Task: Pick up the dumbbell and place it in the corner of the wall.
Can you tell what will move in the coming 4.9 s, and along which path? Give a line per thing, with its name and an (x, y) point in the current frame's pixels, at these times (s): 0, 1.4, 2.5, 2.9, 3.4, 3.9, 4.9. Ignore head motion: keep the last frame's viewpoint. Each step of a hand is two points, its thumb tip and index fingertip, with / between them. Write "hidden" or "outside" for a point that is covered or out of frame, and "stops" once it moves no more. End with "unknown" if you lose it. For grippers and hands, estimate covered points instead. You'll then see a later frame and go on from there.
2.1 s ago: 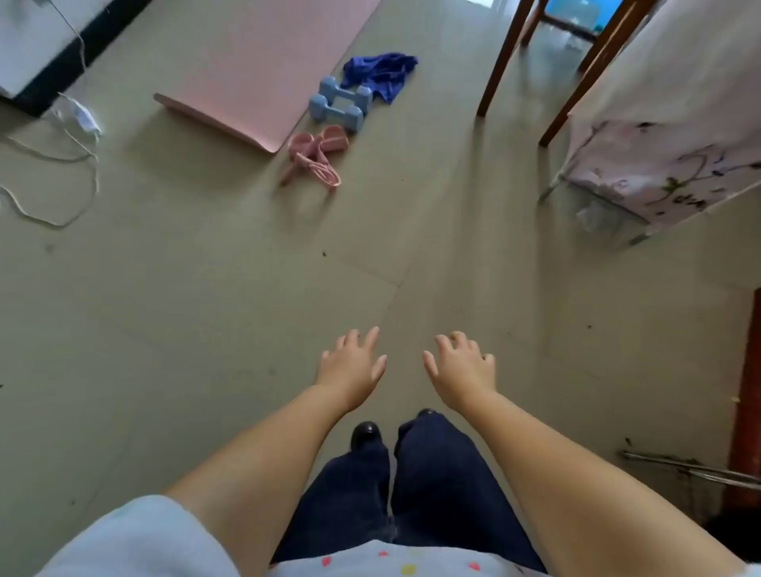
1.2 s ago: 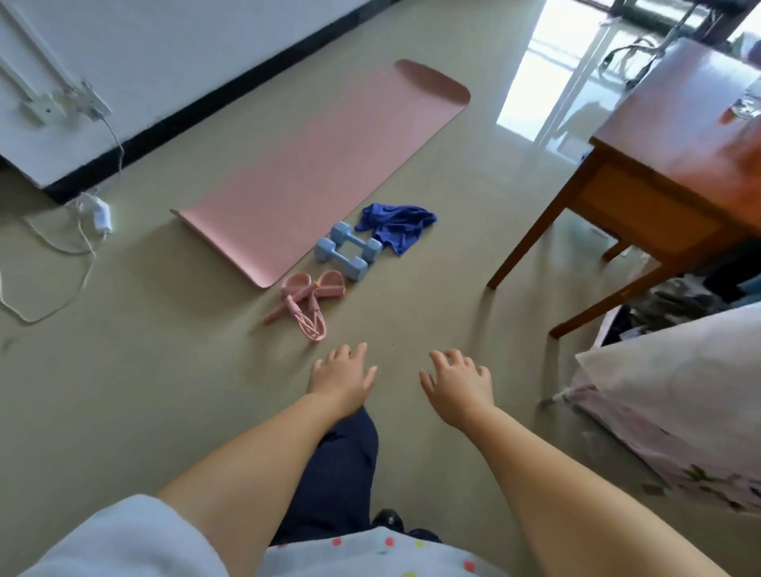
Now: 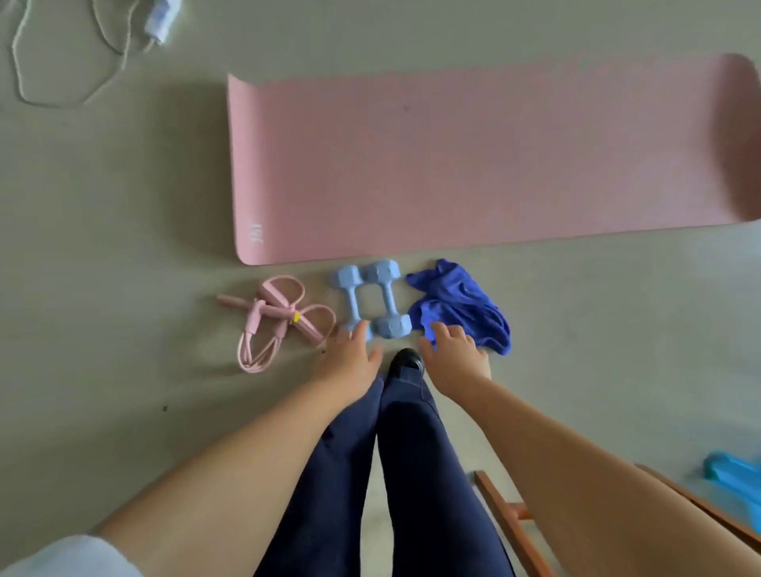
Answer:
light blue dumbbell: (353, 305) (350, 335) (558, 346) outside outside outside outside
light blue dumbbell: (389, 299) (422, 328) (731, 522) outside outside outside outside
left hand: (376, 344)/(362, 317) (361, 326)/(358, 329) (583, 350)/(582, 352) outside outside outside outside
right hand: (428, 341)/(432, 329) (409, 317)/(410, 321) (711, 478)/(724, 497) outside outside outside outside

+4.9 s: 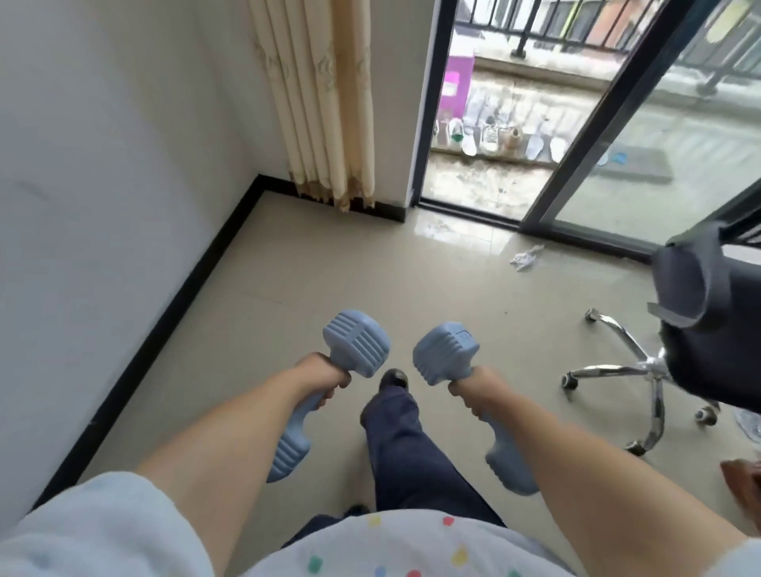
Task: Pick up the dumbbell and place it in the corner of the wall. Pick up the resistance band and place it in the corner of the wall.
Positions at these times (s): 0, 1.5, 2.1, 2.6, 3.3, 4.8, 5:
light blue dumbbell: (319, 390) (363, 232) (373, 238) (375, 234) stops
light blue dumbbell: (480, 404) (391, 234) (394, 239) (396, 236) (392, 140) hidden hidden
left hand: (341, 384)/(341, 382) (372, 227)/(370, 228) (379, 234)/(378, 233) (380, 230)/(374, 232) (377, 140)/(380, 134) (416, 292)/(387, 306) (526, 369)/(503, 396)
right hand: (460, 392)/(462, 394) (387, 231)/(388, 229) (390, 234)/(391, 233) (390, 233)/(393, 238) (398, 144)/(407, 143) (399, 246)/(370, 248) (477, 321)/(447, 332)

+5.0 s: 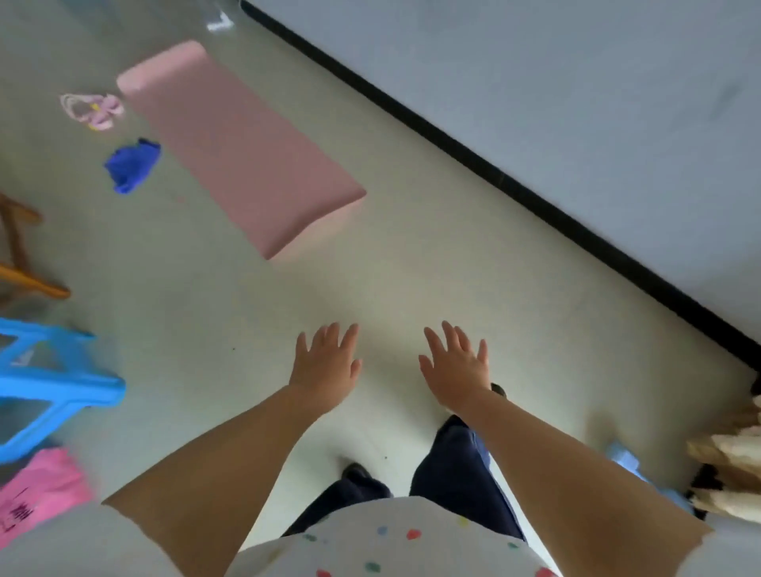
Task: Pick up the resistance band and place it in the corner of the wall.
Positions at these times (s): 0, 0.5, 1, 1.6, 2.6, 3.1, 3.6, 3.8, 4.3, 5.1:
pink pedal resistance band: (95, 111) (95, 111) (95, 111) (95, 111) (95, 111) (95, 111) (95, 111) (95, 111) (105, 106) (50, 53)
left hand: (355, 355)/(350, 321) (221, 333)/(208, 311) (134, 250)/(118, 244) outside outside outside outside outside (93, 101)/(97, 99) (36, 42)/(44, 43)
right hand: (423, 352)/(429, 323) (272, 303)/(270, 283) (191, 209)/(191, 200) (50, 132)/(56, 129) outside outside outside outside/(13, 33) (95, 114)/(110, 118) (33, 58)/(42, 63)

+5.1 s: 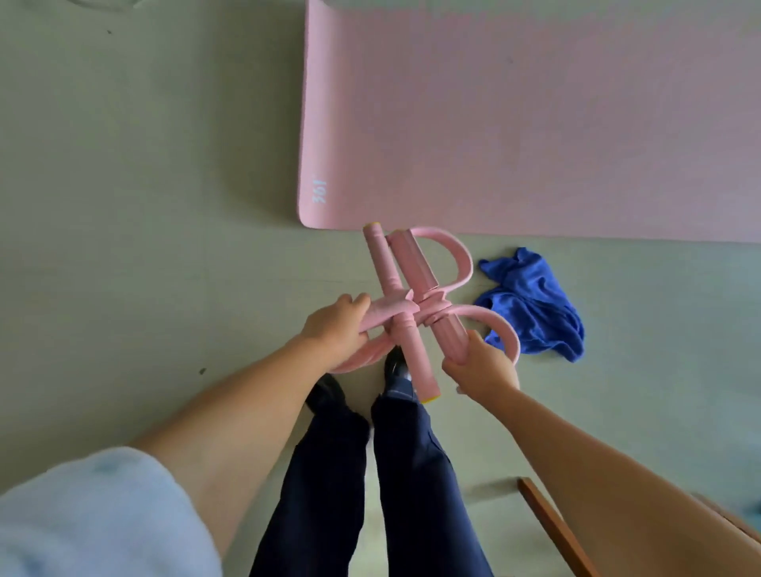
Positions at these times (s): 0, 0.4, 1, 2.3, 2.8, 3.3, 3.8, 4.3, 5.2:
pink pedal resistance band: (410, 314) (518, 396) outside outside outside outside outside outside outside
left hand: (363, 327)/(362, 310) (434, 408)/(436, 376) outside outside outside outside outside outside outside
right hand: (450, 362)/(457, 349) (552, 516)/(562, 493) outside outside outside outside outside outside outside

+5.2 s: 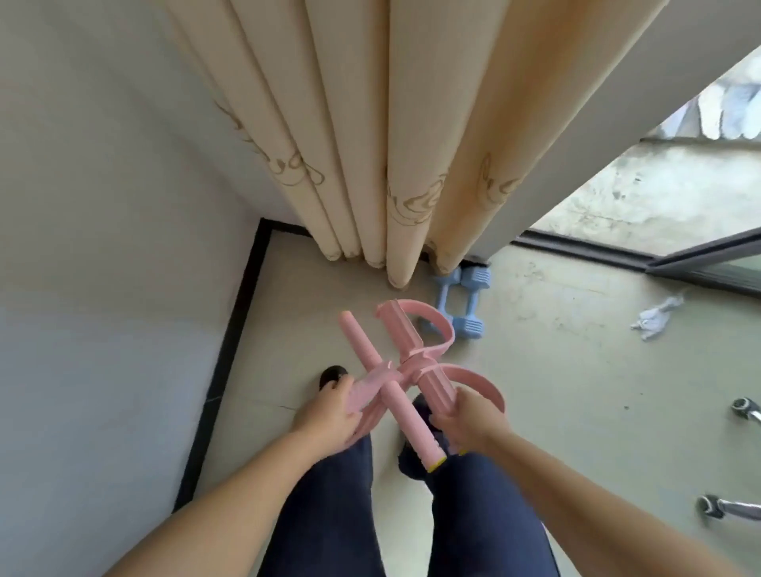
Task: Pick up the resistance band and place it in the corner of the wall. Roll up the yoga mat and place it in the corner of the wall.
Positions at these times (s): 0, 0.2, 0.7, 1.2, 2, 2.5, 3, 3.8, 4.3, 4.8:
pink pedal resistance band: (402, 377) (390, 355) (389, 296) (388, 294) (391, 310) (391, 310) (391, 310) hidden hidden hidden
left hand: (365, 405)/(360, 397) (355, 373)/(359, 358) (362, 300)/(362, 290) (367, 310)/(369, 290) (352, 307)/(344, 261) (217, 355)/(165, 324) outside outside outside outside
right hand: (438, 420)/(442, 420) (397, 385)/(408, 385) (391, 315)/(401, 316) (407, 324)/(420, 320) (399, 318)/(416, 278) (299, 316)/(280, 274) outside outside outside outside

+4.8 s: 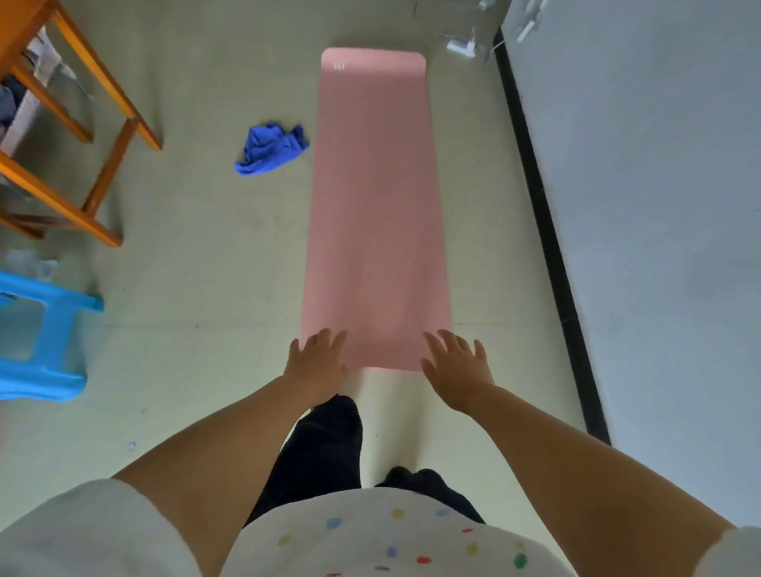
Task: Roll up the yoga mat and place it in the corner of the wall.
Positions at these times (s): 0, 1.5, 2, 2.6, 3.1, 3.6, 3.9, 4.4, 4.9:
pink yoga mat: (376, 208) (375, 295) (374, 273) (377, 280) (377, 277) (374, 284) (374, 283) (374, 276) (375, 272)
left hand: (342, 357)/(344, 323) (367, 365)/(371, 357) (367, 342)/(374, 331) (359, 345)/(374, 334) (352, 340)/(365, 334) (354, 352)/(345, 352) (355, 343)/(348, 341) (353, 332)/(352, 323) (347, 338)/(355, 323)
right hand: (425, 354)/(426, 326) (389, 370)/(381, 357) (392, 331)/(386, 334) (401, 360)/(392, 341) (392, 338)/(385, 338) (388, 351)/(387, 351) (390, 338)/(387, 331) (397, 351)/(379, 336) (393, 341)/(382, 325)

